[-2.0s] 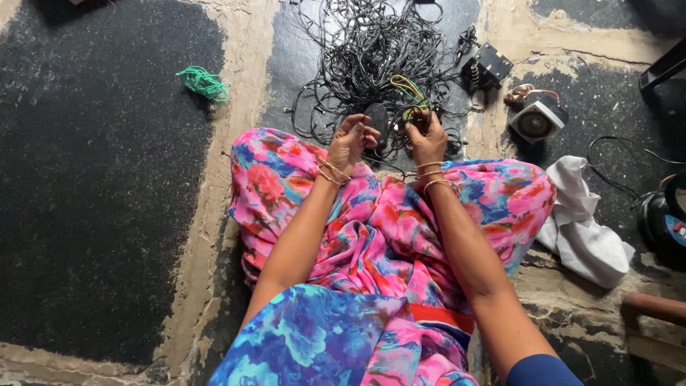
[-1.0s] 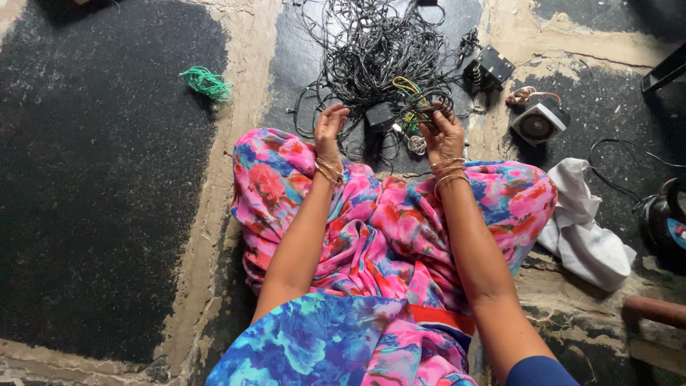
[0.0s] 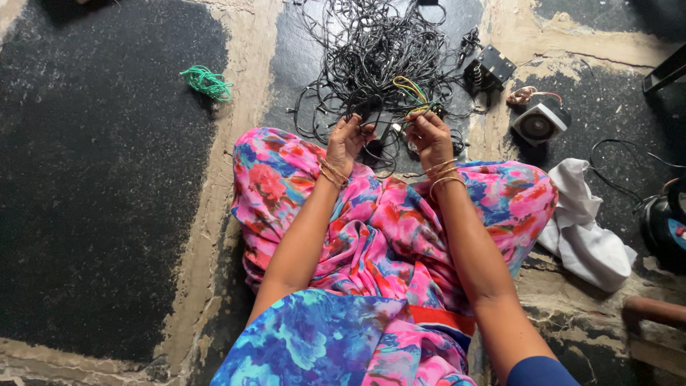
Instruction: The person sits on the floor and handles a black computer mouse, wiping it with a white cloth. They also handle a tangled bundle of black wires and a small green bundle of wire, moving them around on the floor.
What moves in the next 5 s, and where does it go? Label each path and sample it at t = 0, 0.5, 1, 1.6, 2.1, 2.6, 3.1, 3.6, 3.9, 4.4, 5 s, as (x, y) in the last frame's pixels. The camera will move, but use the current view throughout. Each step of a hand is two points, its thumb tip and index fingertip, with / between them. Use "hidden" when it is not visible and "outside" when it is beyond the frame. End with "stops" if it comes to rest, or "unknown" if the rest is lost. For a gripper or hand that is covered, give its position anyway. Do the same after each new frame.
black computer mouse: (372, 143) hidden hidden hidden hidden (386, 151) stops
left hand: (353, 118)/(356, 118) (365, 126)/(374, 120) (380, 138)/(381, 124) (385, 140)/(385, 133) (392, 141)/(377, 135) (357, 117)/(344, 128) (350, 102)/(354, 106) (388, 56)/(397, 59) (394, 38)/(405, 42) (395, 48)/(409, 43) (400, 118)/(399, 117)
right hand: (421, 117)/(417, 116) (416, 115)/(409, 120) (399, 126)/(398, 125) (408, 123)/(408, 120) (414, 119)/(413, 118) (458, 103)/(457, 103) (448, 105)/(447, 104) (443, 105)/(441, 106) (421, 116)/(413, 103) (415, 115)/(408, 116) (486, 99)/(480, 95)

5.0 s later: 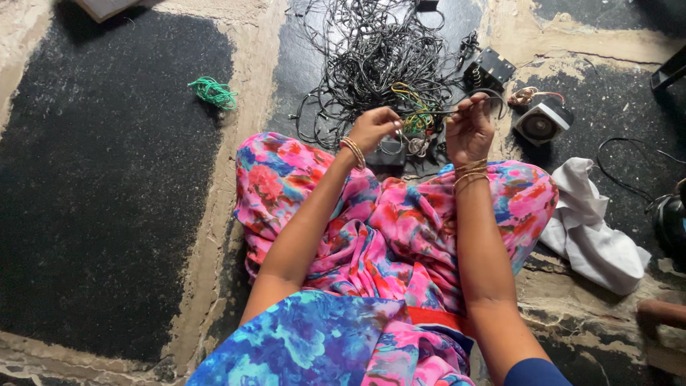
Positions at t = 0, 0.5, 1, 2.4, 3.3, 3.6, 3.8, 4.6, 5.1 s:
black computer mouse: (386, 157) (386, 157) hidden (331, 108) (401, 138) (373, 102) (321, 97) (311, 114) (308, 114)
left hand: (401, 124)/(400, 123) (416, 81)/(421, 80) (419, 124)/(413, 111) (324, 111)/(344, 102) (384, 146)/(412, 126) (354, 114)/(389, 102) (307, 98)/(336, 82) (302, 112)/(316, 103) (298, 112)/(311, 103)
right hand: (484, 103)/(478, 99) (433, 114)/(425, 100) (466, 103)/(458, 102) (469, 106)/(460, 104) (422, 132)/(424, 105) (406, 142)/(399, 138) (420, 122)/(412, 121) (445, 111)/(438, 112) (463, 106)/(455, 106)

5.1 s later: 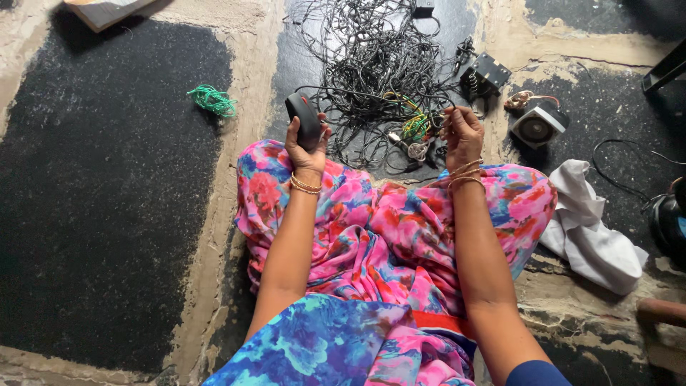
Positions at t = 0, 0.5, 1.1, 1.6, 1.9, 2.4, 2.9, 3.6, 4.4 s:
black computer mouse: (304, 120) (300, 121) (337, 123) (355, 145) (357, 147) (344, 154) stops
left hand: (294, 119)/(307, 109) (289, 119)/(303, 110) (348, 126)/(334, 118) (357, 162)/(346, 133) (359, 164)/(346, 133) (370, 118)/(366, 103) (360, 96)/(362, 94) (362, 87)/(376, 91) (384, 95)/(394, 96)
right hand: (458, 110)/(450, 110) (475, 107)/(469, 107) (471, 105)/(466, 105) (456, 110)/(452, 108) (435, 118)/(430, 117) (404, 142)/(395, 137) (409, 137)/(401, 133) (417, 125)/(412, 124) (400, 139)/(407, 125)

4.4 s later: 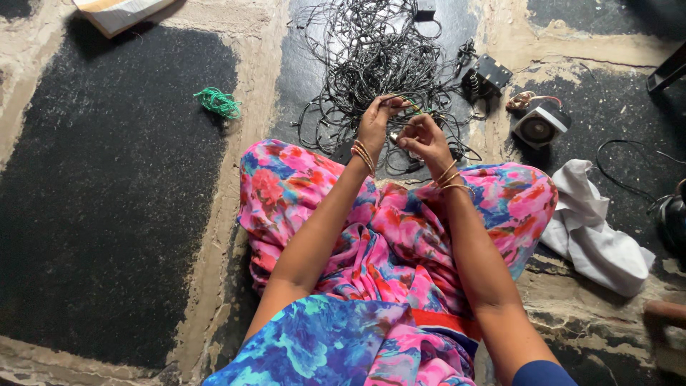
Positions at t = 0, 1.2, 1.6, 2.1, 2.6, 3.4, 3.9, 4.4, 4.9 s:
left hand: (387, 98)/(398, 99) (394, 120)/(401, 115) (380, 97)/(384, 86) (381, 91)/(382, 78) (377, 88)/(383, 74) (358, 82)/(353, 85) (389, 67)/(386, 70) (379, 155)/(366, 128) (370, 161)/(361, 129)
right hand: (403, 142)/(410, 128) (432, 116)/(430, 121) (441, 115)/(434, 122) (404, 132)/(417, 108) (432, 118)/(428, 120) (506, 106)/(499, 103) (511, 107)/(504, 101) (500, 106)/(495, 102) (488, 106)/(483, 103)

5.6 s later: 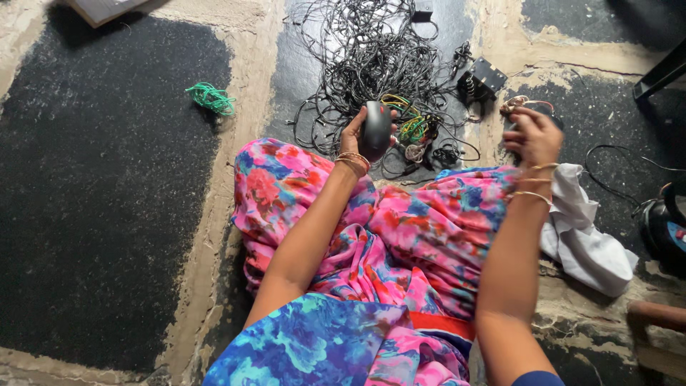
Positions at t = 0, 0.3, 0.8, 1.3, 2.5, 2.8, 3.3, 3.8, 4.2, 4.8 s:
black computer mouse: (375, 129) (375, 124) (379, 119) (388, 110) (391, 120) (384, 107) (388, 108) (395, 127) (388, 121) (386, 121)
white cloth: (582, 233) (587, 246) (571, 238) (483, 128) (443, 153) (438, 162) (445, 165) (458, 158) (466, 161) (477, 164)
left hand: (362, 106)/(384, 107) (357, 99)/(381, 100) (358, 94)/(388, 93) (379, 84)/(396, 85) (383, 87)/(391, 75) (373, 82)/(380, 73) (378, 84)/(384, 73) (397, 98)/(407, 86) (378, 97)/(399, 89) (371, 98)/(398, 87)
right hand: (524, 117)/(522, 110) (564, 182)/(562, 184) (564, 185)/(568, 189) (510, 81)/(510, 89) (398, 99)/(397, 89) (391, 128)/(385, 115) (392, 132)/(390, 122) (413, 98)/(411, 88) (399, 120)/(398, 109) (405, 123)/(405, 110)

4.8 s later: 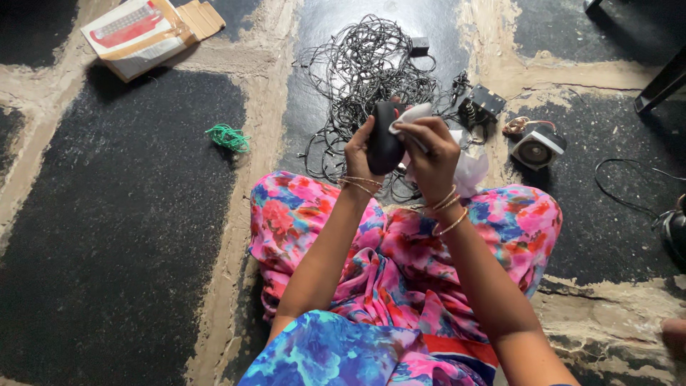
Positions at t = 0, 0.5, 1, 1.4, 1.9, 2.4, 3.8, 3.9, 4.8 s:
left hand: (369, 118)/(393, 106) (377, 120)/(402, 107) (383, 124)/(398, 126) (366, 120)/(390, 110) (371, 122)/(395, 118) (375, 124)/(394, 124) (372, 115)/(388, 111) (376, 117)/(385, 111) (365, 112)/(391, 103)
right hand: (400, 136)/(399, 124) (411, 125)/(405, 114) (411, 117)/(408, 107) (410, 124)/(408, 115) (411, 120)/(410, 112) (416, 119)/(414, 111) (398, 141)/(394, 132) (398, 130)/(397, 120) (403, 150)/(403, 142)

